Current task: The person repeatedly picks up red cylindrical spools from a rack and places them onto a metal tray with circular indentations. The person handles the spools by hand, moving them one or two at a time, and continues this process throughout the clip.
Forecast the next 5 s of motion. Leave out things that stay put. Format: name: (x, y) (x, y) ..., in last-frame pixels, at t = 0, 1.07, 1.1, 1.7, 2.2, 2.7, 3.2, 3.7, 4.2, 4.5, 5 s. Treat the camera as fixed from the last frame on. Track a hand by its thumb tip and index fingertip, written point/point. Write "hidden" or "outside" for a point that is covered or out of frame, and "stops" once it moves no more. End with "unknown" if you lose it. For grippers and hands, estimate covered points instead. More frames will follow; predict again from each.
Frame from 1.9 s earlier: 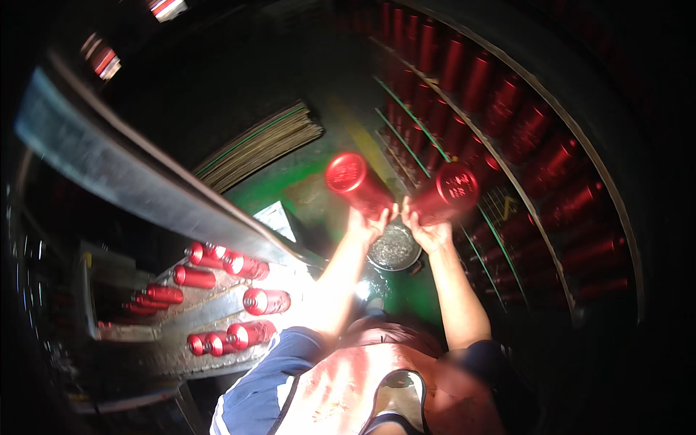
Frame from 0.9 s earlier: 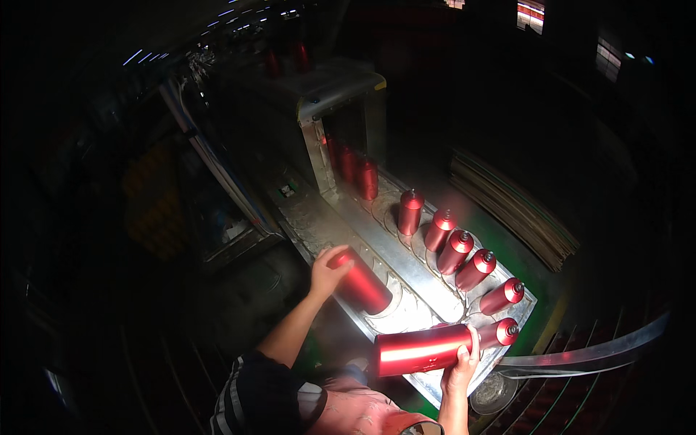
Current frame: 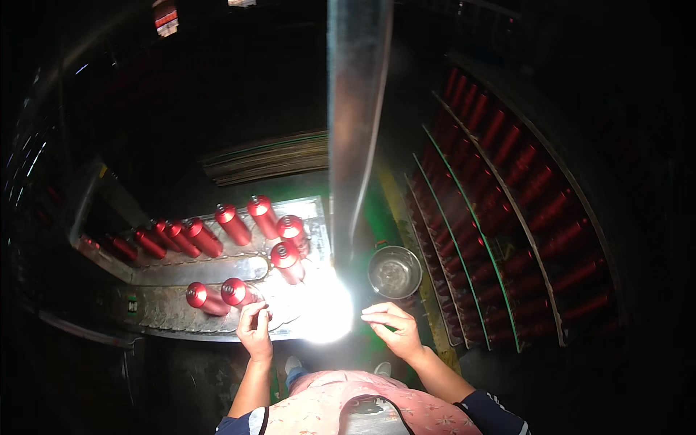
large dark divider board: (565, 152) (565, 149) (566, 149) (567, 145) (539, 113) (426, 66) (348, 68) (278, 138) (277, 143) (276, 143) (266, 130)
left hand: (267, 311)/(266, 304) (525, 124)/(529, 135) (525, 124)/(530, 135) (532, 124)/(534, 135) (500, 92)/(504, 92) (392, 68)/(393, 65) (313, 74)/(311, 74) (286, 173)/(285, 181) (278, 171)/(276, 178) (279, 171)/(275, 177) (287, 149)/(286, 154)
right hand: (374, 325)/(367, 318) (634, 267)/(634, 274) (634, 267)/(634, 274) (632, 273)/(631, 283) (609, 225)/(611, 236) (525, 123)/(531, 132) (429, 44)/(435, 51) (353, 135)/(354, 135) (349, 129)/(352, 134) (350, 133)/(354, 137) (314, 130)/(311, 129)

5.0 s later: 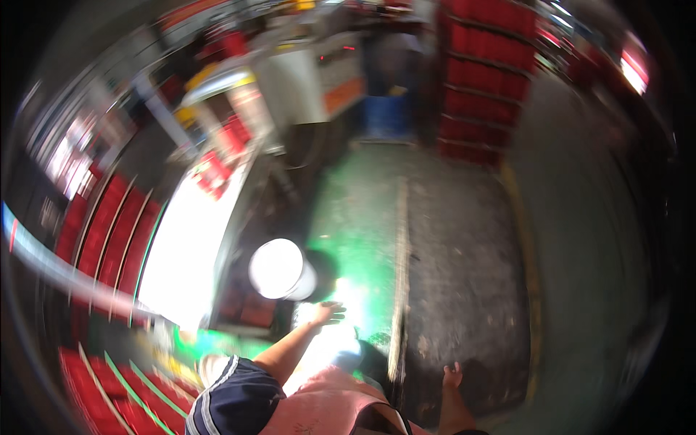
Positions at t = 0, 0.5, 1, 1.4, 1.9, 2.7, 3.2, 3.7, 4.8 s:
red metal bottle: hidden hidden hidden hidden hidden (221, 282) (202, 212) (210, 166) (184, 186)
red metal bottle: hidden hidden hidden hidden outside (268, 266) (249, 203) (229, 180) hidden
left hand: (339, 305)/(343, 304) (203, 368)/(205, 362) unknown
right hand: (443, 370)/(455, 364) (310, 299)/(302, 291) outside unknown

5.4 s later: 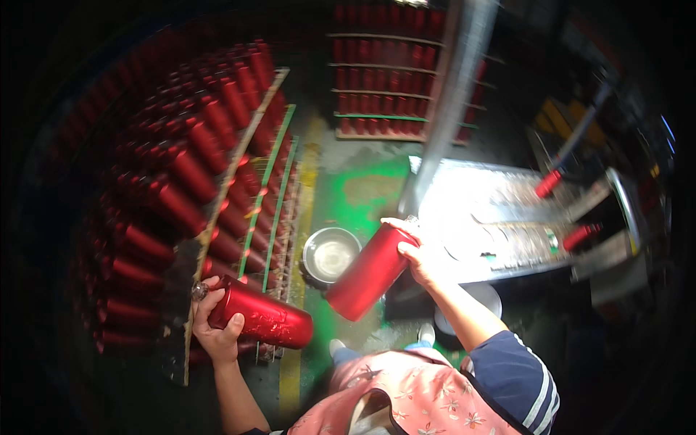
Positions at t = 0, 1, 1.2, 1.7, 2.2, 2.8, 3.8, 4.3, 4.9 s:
red metal bottle: (259, 315) (559, 255) (581, 223) (590, 225) (590, 225) (590, 225) hidden hidden hidden
red metal bottle: (372, 272) (554, 281) (571, 235) (579, 230) hidden hidden hidden hidden hidden
red metal bottle: hidden hidden hidden hidden hidden (215, 272) (593, 277) (618, 223) (640, 240)
red metal bottle: hidden hidden hidden hidden hidden (245, 168) (583, 307) (602, 227) (651, 237)
left hand: (243, 313)/(226, 290) (536, 241)/(536, 241) (564, 233)/(567, 223) (536, 250)/(535, 244) (280, 247)/(247, 226) (237, 245)/(219, 228) (549, 298)/(549, 299) (574, 243)/(578, 233) (446, 340)/(443, 330)
right hand: (397, 250)/(389, 230) (571, 274)/(569, 269) (574, 231)/(579, 224) (562, 266)/(562, 260) (435, 217)/(426, 202) (252, 183)/(233, 162) (563, 307)/(560, 303) (575, 235)/(578, 225) (546, 225)/(550, 211)

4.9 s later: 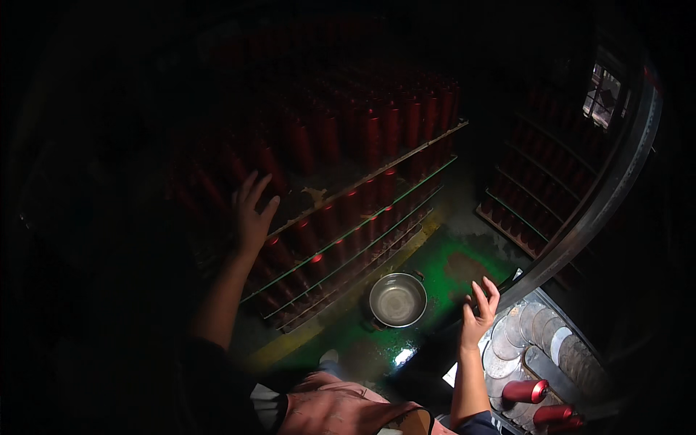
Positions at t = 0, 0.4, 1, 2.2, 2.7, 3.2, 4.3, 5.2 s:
red metal bottle: hidden (230, 115) (250, 127) outside hidden hidden hidden hidden
red metal bottle: hidden (302, 134) (380, 199) outside hidden hidden hidden hidden
left hand: (284, 203)/(280, 180) (292, 155)/(289, 134) (287, 207)/(290, 185) outside outside outside (210, 279)/(192, 240) unknown
right hand: (466, 304)/(471, 286) (302, 141)/(295, 122) (399, 225)/(422, 199) outside (578, 431)/(589, 425) unknown

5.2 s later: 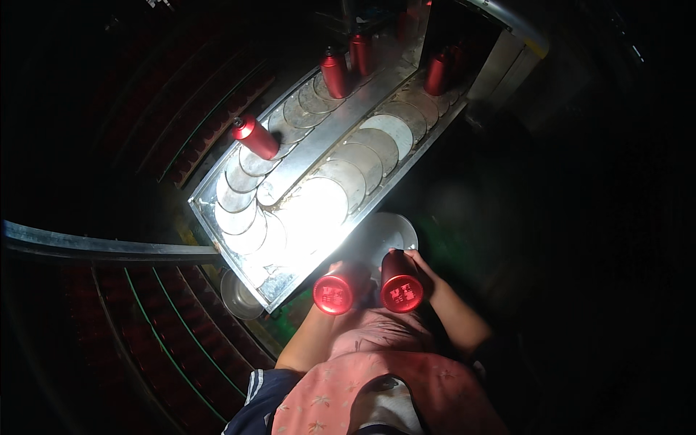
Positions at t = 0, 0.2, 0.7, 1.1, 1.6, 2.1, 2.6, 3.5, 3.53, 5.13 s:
red metal bottle: (339, 288) (360, 264) (385, 154) (401, 104) (442, 27) (442, 27) (442, 27) hidden hidden hidden
red metal bottle: (400, 281) (420, 267) (426, 160) (397, 104) (435, 41) (435, 41) (435, 41) hidden hidden hidden
left hand: (358, 273)/(363, 277) (380, 265)/(379, 268) (346, 168)/(343, 155) (400, 129)/(402, 115) (372, 217)/(364, 209) (388, 295)/(377, 290) (409, 309)/(398, 307) unknown
right hand: (403, 252)/(388, 256) (421, 242)/(406, 243) (450, 133)/(448, 122) (397, 102)/(394, 88) (502, 177)/(500, 170) (495, 197)/(491, 189) (479, 200)/(473, 195) unknown

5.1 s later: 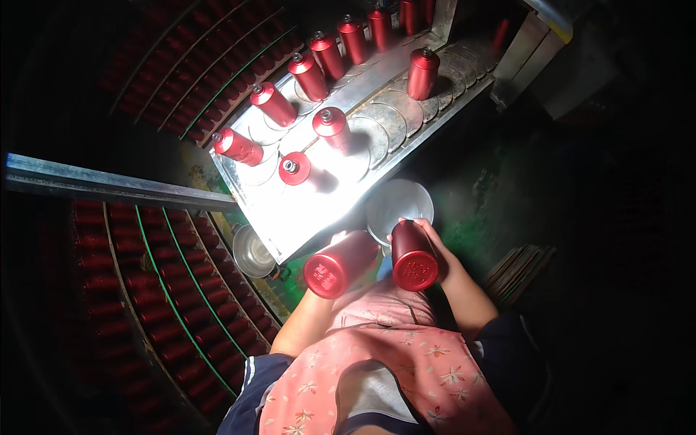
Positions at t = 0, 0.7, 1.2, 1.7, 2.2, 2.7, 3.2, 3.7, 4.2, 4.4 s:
red metal bottle: (339, 264) (354, 159) (385, 87) hidden hidden hidden hidden hidden hidden hidden
red metal bottle: (413, 256) (447, 84) (446, 48) hidden hidden hidden hidden hidden hidden hidden
red metal bottle: hidden hidden hidden outside (172, 432) outside (287, 390) (431, 207) (472, 134) (491, 108)
red metal bottle: hidden hidden hidden hidden (131, 361) (143, 358) (371, 266) (483, 172) (533, 138) (543, 104)
left hand: (362, 244)/(370, 240) (334, 144)/(331, 135) (383, 127)/(379, 113) (234, 387)/(224, 385) (174, 418)/(166, 423) outside (249, 371)/(241, 342) (445, 196)/(445, 193) (466, 134)/(475, 135) (474, 108)/(489, 113)
right hand: (414, 223)/(399, 226) (456, 75)/(460, 66) (454, 57)/(453, 46) (299, 243)/(287, 246) (135, 362)/(124, 369) (142, 348)/(127, 344) (403, 243)/(399, 211) (491, 165)/(476, 160) (532, 132)/(518, 122) (564, 112)/(552, 106)

